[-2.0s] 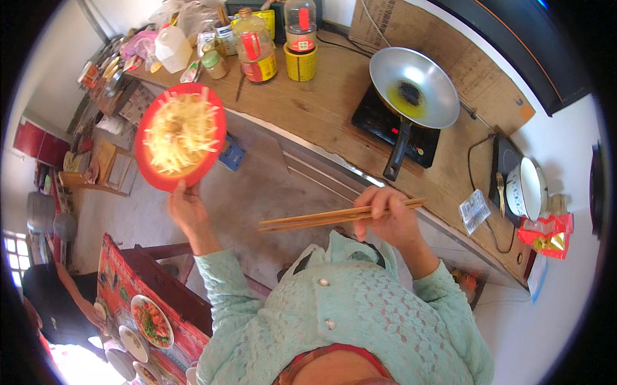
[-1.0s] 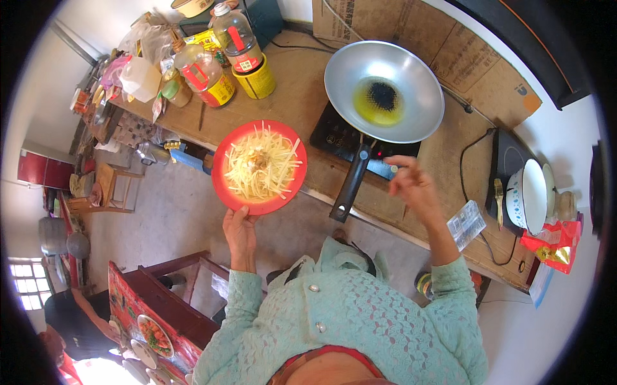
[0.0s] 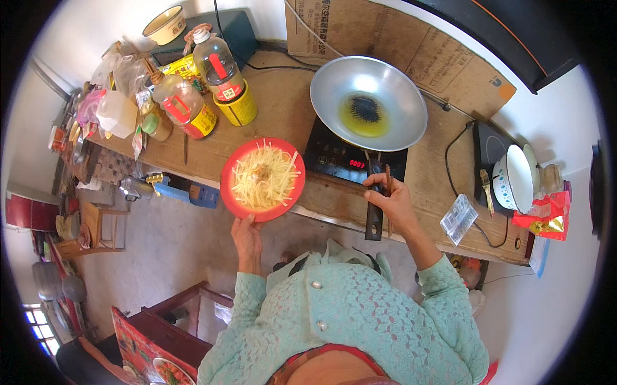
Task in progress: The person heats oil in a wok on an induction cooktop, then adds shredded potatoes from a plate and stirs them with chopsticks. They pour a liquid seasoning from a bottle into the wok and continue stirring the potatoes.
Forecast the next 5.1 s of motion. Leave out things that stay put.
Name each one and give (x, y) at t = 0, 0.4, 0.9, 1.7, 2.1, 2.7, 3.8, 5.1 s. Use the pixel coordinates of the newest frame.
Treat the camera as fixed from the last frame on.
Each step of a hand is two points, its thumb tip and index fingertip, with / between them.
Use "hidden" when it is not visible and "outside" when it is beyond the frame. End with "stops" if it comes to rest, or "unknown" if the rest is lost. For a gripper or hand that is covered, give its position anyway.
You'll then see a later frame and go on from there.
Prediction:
right hand: (368, 195)/(367, 187) (371, 198)/(370, 189) (375, 200)/(373, 192) (373, 200)/(373, 191) (370, 202)/(371, 195) (374, 195)/(377, 190) (385, 194)/(388, 187) (377, 196)/(379, 188)

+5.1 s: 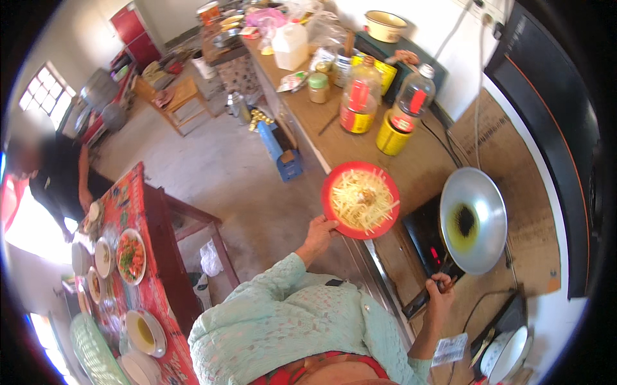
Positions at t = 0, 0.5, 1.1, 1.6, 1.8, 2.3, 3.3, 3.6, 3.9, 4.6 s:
silver wok with black handle: (473, 221) (476, 219) (475, 221) (477, 221) (478, 220) (473, 217) (461, 227) (461, 227) (467, 224) (474, 220)
right hand: (430, 281)/(435, 277) (432, 279)/(436, 276) (420, 280)/(425, 277) (429, 279)/(432, 277) (429, 279)/(434, 275) (427, 280)/(430, 276) (438, 276)/(448, 274) (440, 273)/(449, 271) (442, 282)/(447, 277) (432, 281)/(437, 279)

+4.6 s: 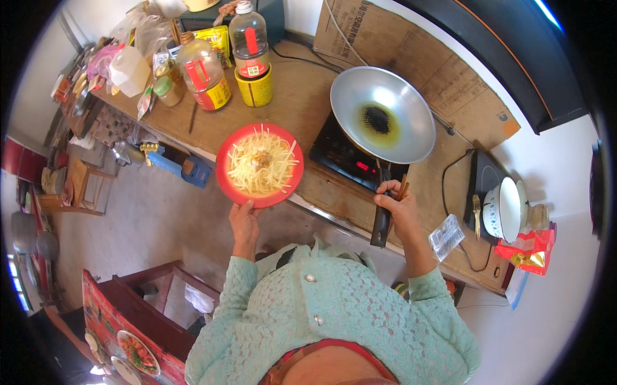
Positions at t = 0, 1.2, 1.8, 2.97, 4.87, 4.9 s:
red-rimmed enamel plate: (259, 166) (258, 166) (257, 166) (257, 166) (295, 111) (299, 109)
pair of wooden chopsticks: (400, 194) (396, 202) (395, 205) hidden (384, 210) (384, 210)
pile of shredded potatoes: (261, 163) (259, 163) (259, 164) (258, 164) (299, 108) (302, 106)
left hand: (250, 200)/(249, 193) (247, 201)/(245, 194) (246, 201)/(244, 193) (246, 200)/(244, 192) (260, 145)/(262, 134) (264, 140)/(266, 130)

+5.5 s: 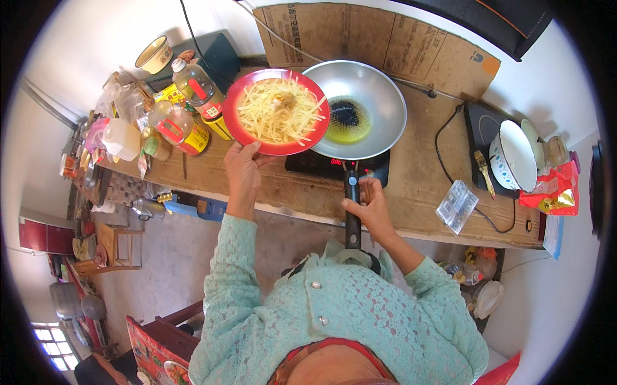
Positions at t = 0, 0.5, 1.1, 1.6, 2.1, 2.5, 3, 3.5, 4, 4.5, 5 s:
red-rimmed enamel plate: (276, 112) (292, 102) (315, 73) (338, 71) (278, 75) (275, 96) (270, 107) (260, 112) (271, 103) (284, 95) (296, 92)
pair of wooden chopsticks: (367, 195) (435, 129) (397, 115) (378, 104) (464, 132) (351, 117) (390, 125) (369, 99) (371, 107) (383, 104) (378, 116)
pile of shredded potatoes: (280, 111) (300, 105) (340, 116) (342, 121) (342, 121) (344, 121) (345, 119) (340, 115) (338, 123) (345, 120) (343, 120)
left hand: (256, 142)/(258, 134) (275, 121)/(278, 117) (297, 99)/(296, 96) (308, 100)/(310, 88) (260, 114)/(261, 111) (262, 137)/(263, 134) (259, 150)/(259, 142) (251, 155)/(252, 148) (261, 145)/(262, 143) (273, 134)/(273, 131) (279, 131)/(278, 124)
right hand: (345, 201)/(360, 184) (479, 121)/(453, 122) (409, 102)/(399, 114) (401, 100)/(388, 106) (491, 133)/(478, 134) (357, 109)/(353, 116) (395, 111)/(392, 123) (376, 90)/(375, 99) (373, 97)/(370, 108) (399, 92)/(394, 101) (395, 105)/(390, 112)

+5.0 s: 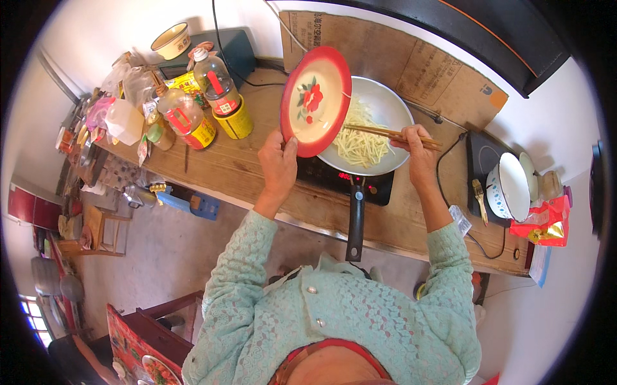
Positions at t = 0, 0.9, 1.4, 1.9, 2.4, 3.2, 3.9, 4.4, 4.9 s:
red-rimmed enamel plate: (316, 101) (293, 90) (293, 86) (291, 87) (247, 116) (229, 183) (140, 296) (128, 331) (121, 341)
pair of wooden chopsticks: (391, 136) (385, 132) (353, 132) (370, 141) (390, 136) (409, 128) (381, 111) (364, 117) (374, 111)
pile of shredded potatoes: (361, 138) (361, 138) (361, 138) (361, 138) (361, 138) (349, 131) stops
left hand: (294, 138)/(294, 130) (280, 135)/(282, 130) (283, 133)/(284, 127) (282, 135)/(280, 128) (260, 153)/(259, 146) (231, 220)/(230, 214) (192, 270)/(189, 264) (159, 328)/(157, 326) (139, 339)/(140, 343)
right hand: (409, 127)/(403, 133) (407, 123)/(400, 131) (375, 127)/(366, 133) (394, 136)/(385, 146) (411, 130)/(401, 137) (418, 117)/(413, 126) (392, 96)/(390, 98) (380, 97)/(377, 97) (394, 94)/(390, 92)

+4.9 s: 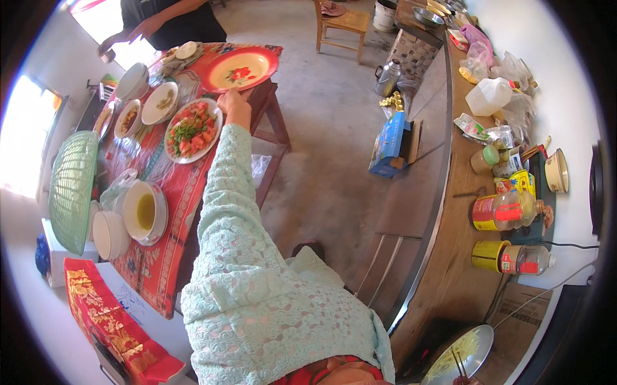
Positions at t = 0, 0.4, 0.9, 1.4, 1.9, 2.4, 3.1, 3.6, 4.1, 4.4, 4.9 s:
red-rimmed enamel plate: (240, 70) (244, 64) (256, 88) stops
pair of wooden chopsticks: (460, 367) outside (450, 381) (451, 383) outside outside outside (450, 380) (455, 378) (453, 367) outside
left hand: (242, 89)/(235, 89) (244, 88)/(245, 80) (430, 261)/(436, 258) (434, 282)/(440, 277) stops
right hand: (467, 383)/(468, 380) outside outside outside outside outside outside outside/(450, 383) (461, 383)/(454, 380) (457, 377)/(451, 373) outside

